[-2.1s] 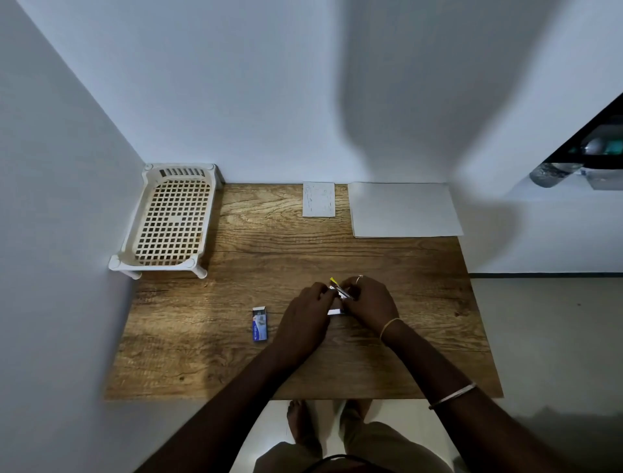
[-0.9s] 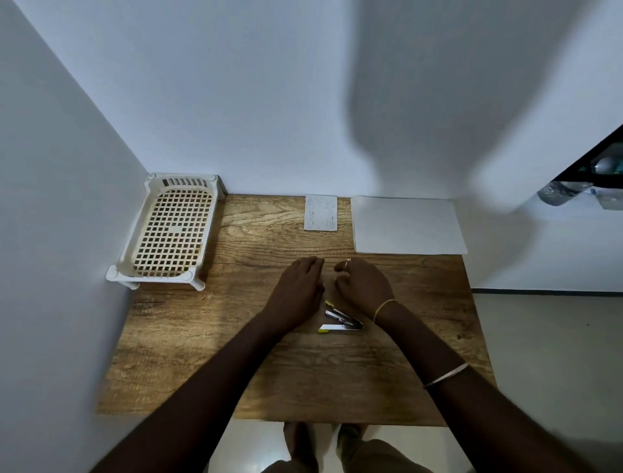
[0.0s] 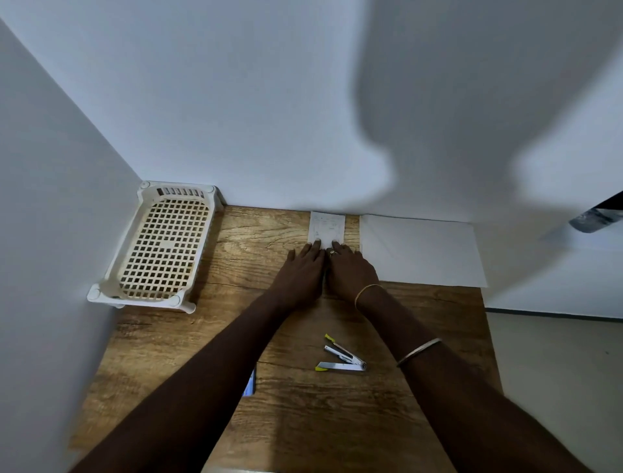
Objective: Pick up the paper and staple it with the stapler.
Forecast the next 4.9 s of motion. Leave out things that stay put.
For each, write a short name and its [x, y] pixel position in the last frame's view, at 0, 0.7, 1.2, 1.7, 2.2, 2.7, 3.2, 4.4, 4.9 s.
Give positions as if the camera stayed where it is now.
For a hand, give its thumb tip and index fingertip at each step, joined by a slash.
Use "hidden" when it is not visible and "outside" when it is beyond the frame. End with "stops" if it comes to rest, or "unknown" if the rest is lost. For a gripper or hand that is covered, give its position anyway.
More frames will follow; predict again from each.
small white paper with scribbles: [326, 230] [321, 296] [319, 301] [320, 304] [327, 278] [326, 268] [313, 270] [307, 247] [312, 260]
metal stapler with yellow tips: [342, 357] [342, 357] [342, 357] [342, 357] [342, 357] [342, 357] [336, 360] [325, 346] [322, 338]
left hand: [319, 276]/[321, 246] [310, 349]/[317, 310] [297, 320]/[297, 306] [301, 319]/[307, 312] [312, 297]/[301, 282] [319, 293]/[312, 272] [308, 296]/[301, 274] [301, 281]/[289, 254] [306, 292]/[293, 262]
right hand: [328, 268]/[327, 248] [326, 331]/[323, 314] [342, 317]/[342, 314] [335, 318]/[338, 313] [349, 292]/[353, 284] [366, 282]/[368, 276] [328, 373]/[340, 343] [326, 325]/[313, 302] [326, 315]/[314, 299]

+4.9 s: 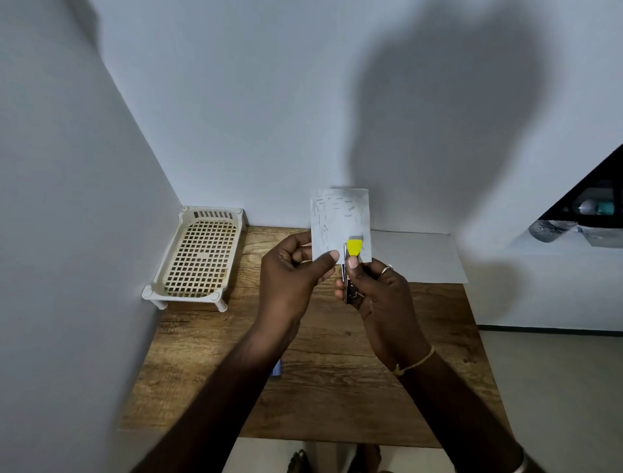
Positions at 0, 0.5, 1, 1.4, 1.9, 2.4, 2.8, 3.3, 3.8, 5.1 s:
small white paper with scribbles: [341, 225] [343, 229] [346, 233] [349, 235] [349, 238] [350, 247] [354, 245] [350, 246] [345, 244] [347, 264]
metal stapler with yellow tips: [350, 270] [351, 272] [353, 276] [357, 277] [359, 282] [361, 291] [362, 285] [359, 286] [360, 298] [360, 346]
left hand: [335, 252]/[325, 235] [339, 257]/[326, 238] [340, 262]/[331, 245] [347, 248]/[345, 243] [359, 257]/[356, 266] [359, 264]/[359, 264] [348, 252]/[357, 260] [343, 260]/[343, 258] [338, 257]/[339, 254] [341, 276]/[341, 276]
right hand: [351, 260]/[340, 259] [351, 260]/[343, 253] [352, 265]/[345, 258] [352, 266]/[348, 260] [352, 276]/[349, 265] [353, 279]/[351, 269] [358, 272]/[351, 270] [359, 276]/[347, 271] [358, 291]/[352, 285] [362, 353]/[358, 334]

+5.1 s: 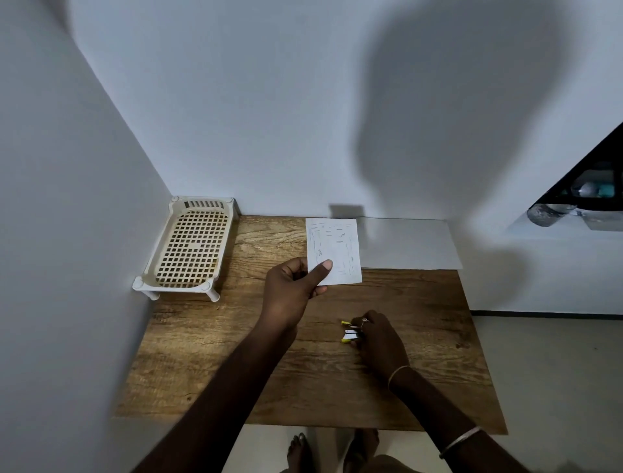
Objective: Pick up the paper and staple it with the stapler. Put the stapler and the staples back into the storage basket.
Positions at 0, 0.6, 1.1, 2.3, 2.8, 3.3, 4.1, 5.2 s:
small white paper with scribbles: [334, 252] [334, 248] [330, 247] [327, 277] [328, 277] [326, 271] [324, 229] [322, 232]
left hand: [327, 264]/[328, 263] [327, 260]/[328, 261] [323, 259]/[325, 260] [320, 283]/[312, 282] [319, 280]/[306, 278] [318, 308]/[318, 281] [316, 265]/[314, 237] [265, 338]/[270, 311]
right hand: [354, 340]/[350, 321] [356, 340]/[354, 318] [365, 273]/[353, 278] [339, 279]/[342, 292] [339, 276]/[346, 285] [327, 298]/[328, 284] [327, 250]/[326, 239] [313, 330]/[305, 316]

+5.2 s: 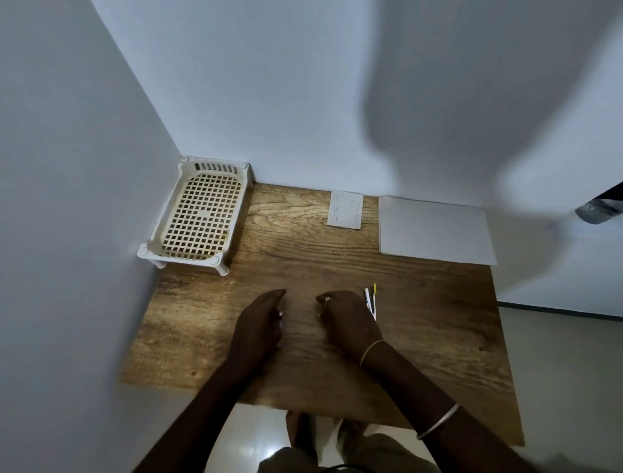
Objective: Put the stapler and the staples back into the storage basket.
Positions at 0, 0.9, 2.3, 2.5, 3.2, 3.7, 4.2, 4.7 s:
metal stapler with yellow tips: [372, 307] [372, 307] [372, 307] [372, 307] [372, 307] [373, 326] [372, 315] [362, 321]
left hand: [275, 320]/[283, 292] [276, 351]/[267, 315] [279, 350]/[271, 311] [278, 350]/[272, 315] [282, 356]/[276, 308] [379, 380]/[355, 350] [377, 361]/[371, 339] [347, 334]/[355, 294]
right hand: [327, 316]/[320, 301] [279, 323]/[280, 321] [286, 317]/[283, 316] [285, 320]/[282, 318] [298, 323]/[291, 314] [360, 305]/[376, 303] [371, 307]/[370, 301] [373, 317]/[363, 311]

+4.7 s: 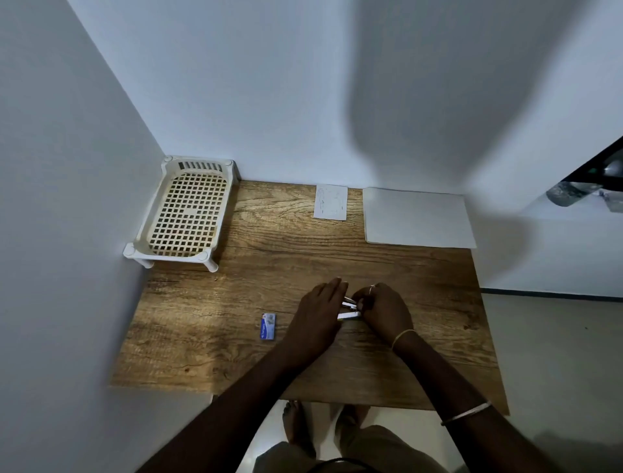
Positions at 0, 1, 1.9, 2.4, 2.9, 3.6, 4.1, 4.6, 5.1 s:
small blue staple box: [268, 326] [268, 323] [347, 306] [353, 310] [352, 308] [228, 204] [196, 178] [199, 179] [189, 181]
left hand: [337, 321]/[343, 282] [272, 330]/[263, 314] [338, 311]/[345, 302] [347, 313]/[353, 297] [342, 311]/[347, 299] [212, 213]/[221, 204] [183, 182]/[191, 174] [187, 183]/[196, 174] [175, 186]/[184, 179]
right hand: [361, 304]/[351, 299] [282, 338]/[275, 307] [352, 315]/[348, 298] [359, 314]/[353, 301] [351, 305]/[354, 304] [233, 216]/[241, 210] [198, 183]/[204, 173] [203, 182]/[207, 175] [189, 186]/[199, 179]

